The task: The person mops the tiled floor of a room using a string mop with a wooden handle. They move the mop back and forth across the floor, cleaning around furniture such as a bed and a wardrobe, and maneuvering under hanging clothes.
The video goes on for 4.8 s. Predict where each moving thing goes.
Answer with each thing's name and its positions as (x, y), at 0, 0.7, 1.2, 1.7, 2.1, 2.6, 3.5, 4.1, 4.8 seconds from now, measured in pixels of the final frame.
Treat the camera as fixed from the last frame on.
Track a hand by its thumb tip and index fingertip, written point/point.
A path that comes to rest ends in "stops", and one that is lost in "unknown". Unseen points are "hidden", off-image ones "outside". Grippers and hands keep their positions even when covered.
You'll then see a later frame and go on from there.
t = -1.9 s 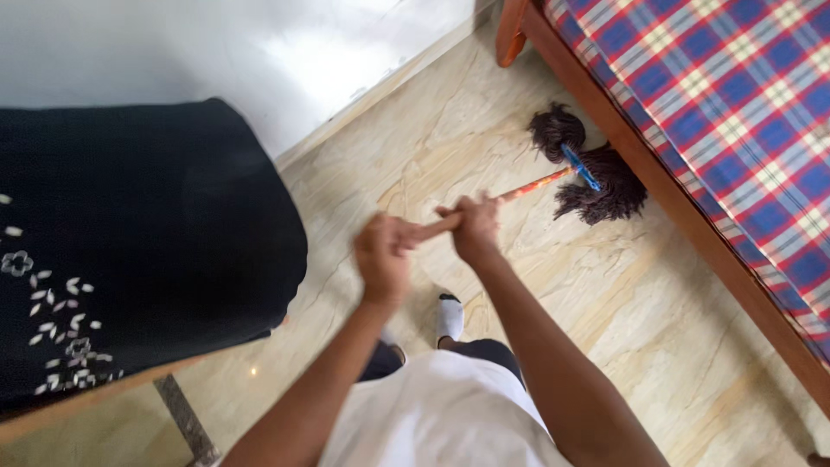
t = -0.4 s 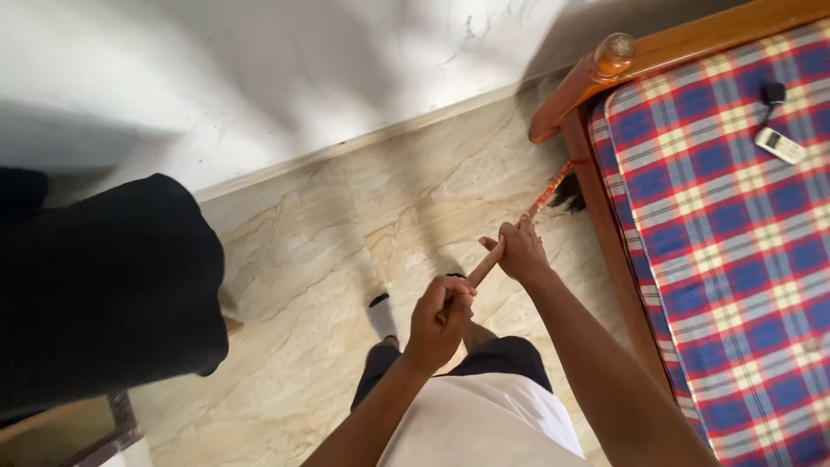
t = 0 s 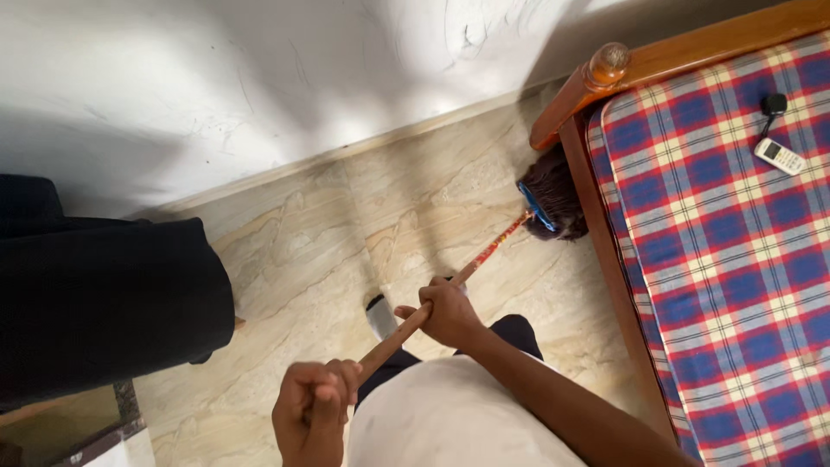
string mop with wooden handle: (469, 269) (460, 274) (304, 298) (299, 124) outside outside (397, 124) (293, 191) (392, 205)
left hand: (331, 387)/(336, 384) (404, 296)/(408, 299) (46, 398)/(104, 393) outside outside outside outside/(245, 8) outside (275, 205)/(243, 252)
right hand: (403, 318)/(434, 316) (445, 264)/(478, 265) (331, 290)/(348, 284) (363, 118)/(385, 151) outside (450, 45)/(462, 60) (407, 166)/(420, 174) (366, 181)/(383, 185) (400, 199)/(412, 203)

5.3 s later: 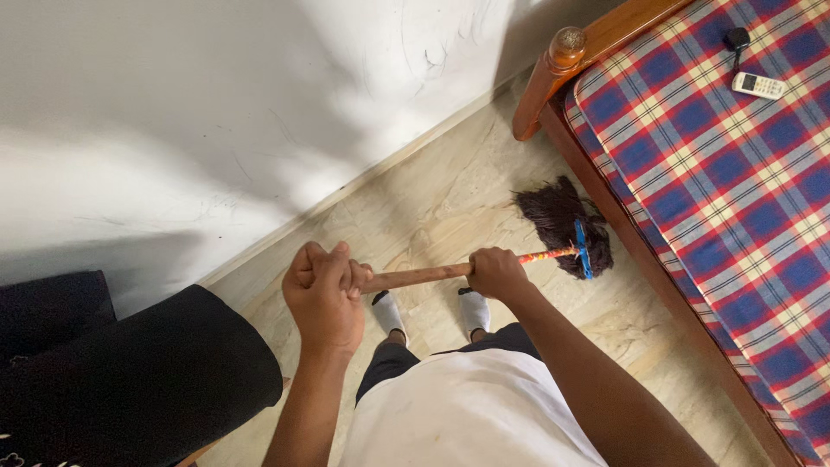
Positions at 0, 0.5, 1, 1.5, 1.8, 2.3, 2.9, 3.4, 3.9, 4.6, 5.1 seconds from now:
string mop with wooden handle: (460, 270) (323, 226) (304, 228) (358, 262) (295, 261) (263, 247) (283, 326) (244, 343) (171, 279) (202, 387) (176, 377)
left hand: (344, 247)/(326, 280) (161, 226)/(143, 262) (150, 245)/(130, 289) (220, 217)/(187, 249) (109, 238)/(83, 279) (113, 293)/(88, 343) (81, 346)/(52, 394) (5, 373)/outside outside outside outside
right hand: (473, 270)/(477, 272) (356, 218)/(364, 224) (329, 225)/(349, 228) (392, 264)/(400, 266) (344, 259)/(349, 260) (311, 240)/(328, 235) (325, 309)/(333, 300) (299, 310)/(309, 313) (242, 254)/(263, 257) (267, 355)/(278, 348) (253, 350)/(255, 348)

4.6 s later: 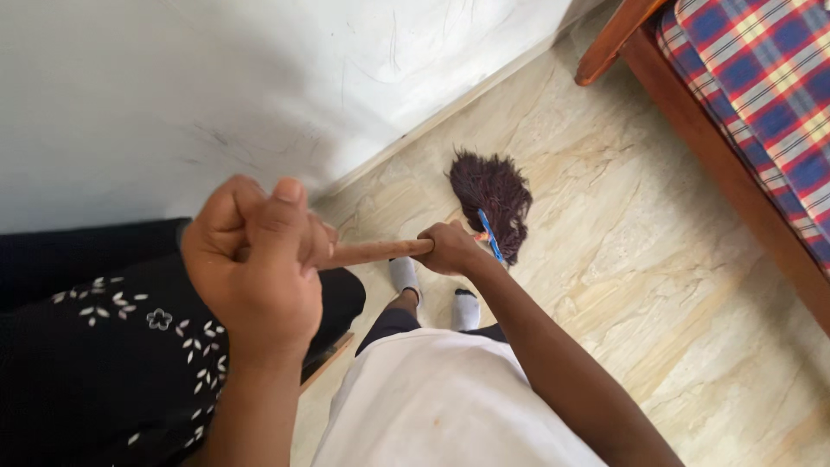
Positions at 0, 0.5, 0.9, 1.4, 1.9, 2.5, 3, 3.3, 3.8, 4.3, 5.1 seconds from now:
string mop with wooden handle: (418, 246) (372, 247) (277, 196) (247, 228) (384, 146) (514, 77) (396, 166) (290, 230) (412, 193) (672, 134) (477, 252)
left hand: (289, 182)/(268, 251) (187, 196)/(178, 251) (5, 154)/(26, 226) outside/(16, 340) (236, 188)/(263, 211) (470, 76)/(473, 94) (235, 184)/(269, 216) (8, 322)/(85, 350) (216, 211)/(256, 249) (683, 117)/(681, 154) (392, 358)/(431, 401)
right hand: (413, 256)/(419, 252) (387, 257)/(387, 257) (323, 211)/(324, 209) (280, 237)/(281, 241) (394, 172)/(392, 174) (505, 104)/(510, 105) (410, 180)/(409, 182) (314, 244)/(315, 243) (408, 215)/(411, 212) (627, 149)/(644, 152) (443, 267)/(451, 271)

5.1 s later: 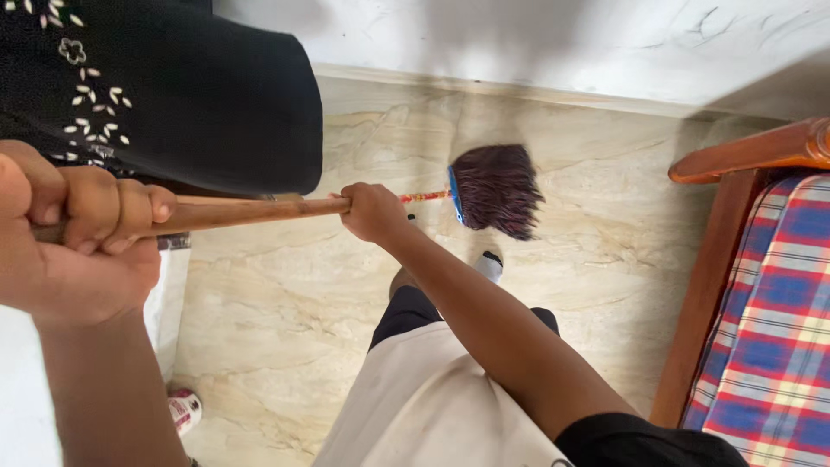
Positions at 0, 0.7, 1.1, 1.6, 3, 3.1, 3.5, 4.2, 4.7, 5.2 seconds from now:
string mop with wooden handle: (332, 205) (522, 252) (569, 249) (468, 168) (215, 304) (182, 289) (64, 205) (106, 81) (149, 112) (93, 136)
left hand: (4, 176)/(59, 242) (410, 189)/(405, 225) (533, 172)/(494, 209) outside outside/(19, 374) outside outside outside outside outside
right hand: (336, 200)/(345, 210) (519, 245)/(524, 252) (559, 236)/(561, 252) (479, 151)/(470, 176) (309, 271)/(308, 267) (287, 264)/(282, 257) (202, 202)/(210, 186) (201, 126)/(218, 125) (217, 138)/(233, 138) (211, 151)/(226, 149)

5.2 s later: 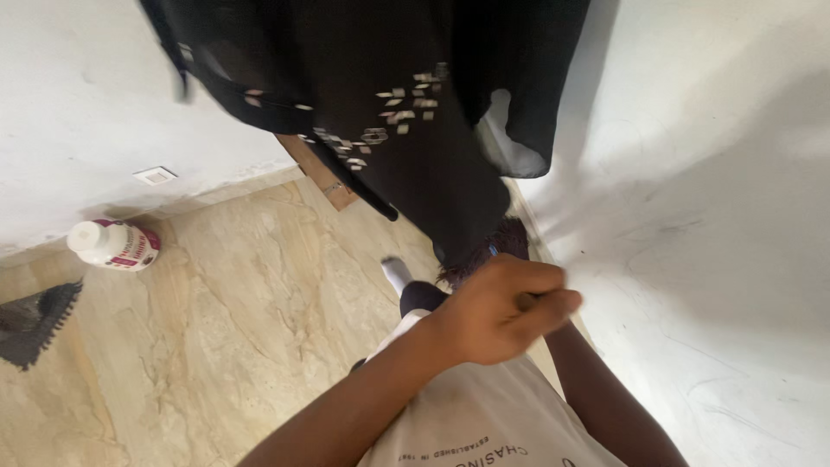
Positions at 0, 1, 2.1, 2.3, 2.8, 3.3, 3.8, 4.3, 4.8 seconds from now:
string mop with wooden handle: (499, 246) (479, 100) (417, 90) (459, 134) (515, 245) (462, 149) (359, 26) (381, 54) (472, 252)
left hand: (575, 302)/(523, 320) outside/(448, 45) outside outside/(357, 12) (477, 142)/(447, 159) (413, 20)/(383, 32) outside outside (459, 131)/(427, 141)
right hand: (491, 274)/(494, 277) (460, 128)/(469, 142) (415, 121)/(416, 128) (453, 166)/(454, 165) (505, 268)/(506, 274) (466, 182)/(463, 190) (376, 65)/(379, 70) (389, 102)/(397, 107) (468, 276)/(465, 281)

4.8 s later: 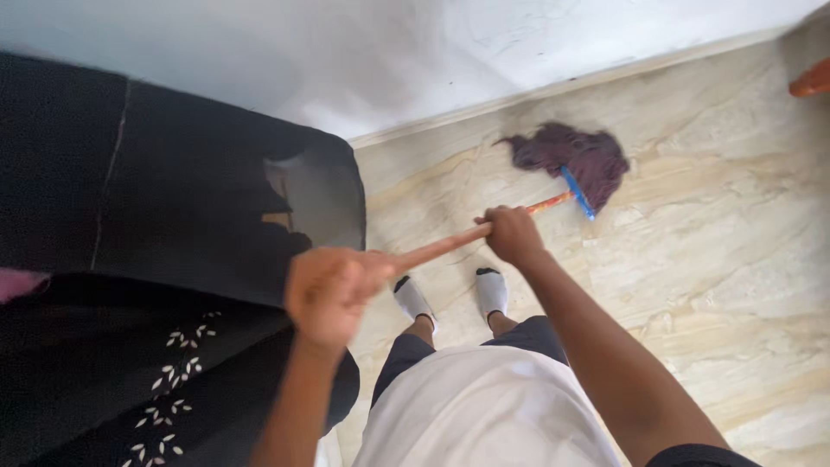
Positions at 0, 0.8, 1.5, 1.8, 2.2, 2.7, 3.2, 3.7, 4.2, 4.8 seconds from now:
string mop with wooden handle: (475, 233) (334, 283) (461, 256) (440, 280) (295, 319) (179, 406) (205, 403) (409, 357) (478, 365) outside
left hand: (344, 265)/(349, 303) (188, 450)/(204, 466) (352, 364)/(361, 376) (321, 383)/(325, 401) outside outside outside outside outside outside
right hand: (483, 225)/(486, 229) (333, 274)/(341, 270) (461, 239)/(459, 233) (448, 251)/(458, 250) (336, 290)/(340, 282) (248, 344)/(249, 332) (275, 358)/(278, 350) (429, 320)/(431, 315) (482, 320)/(496, 323) (278, 432)/(282, 423)

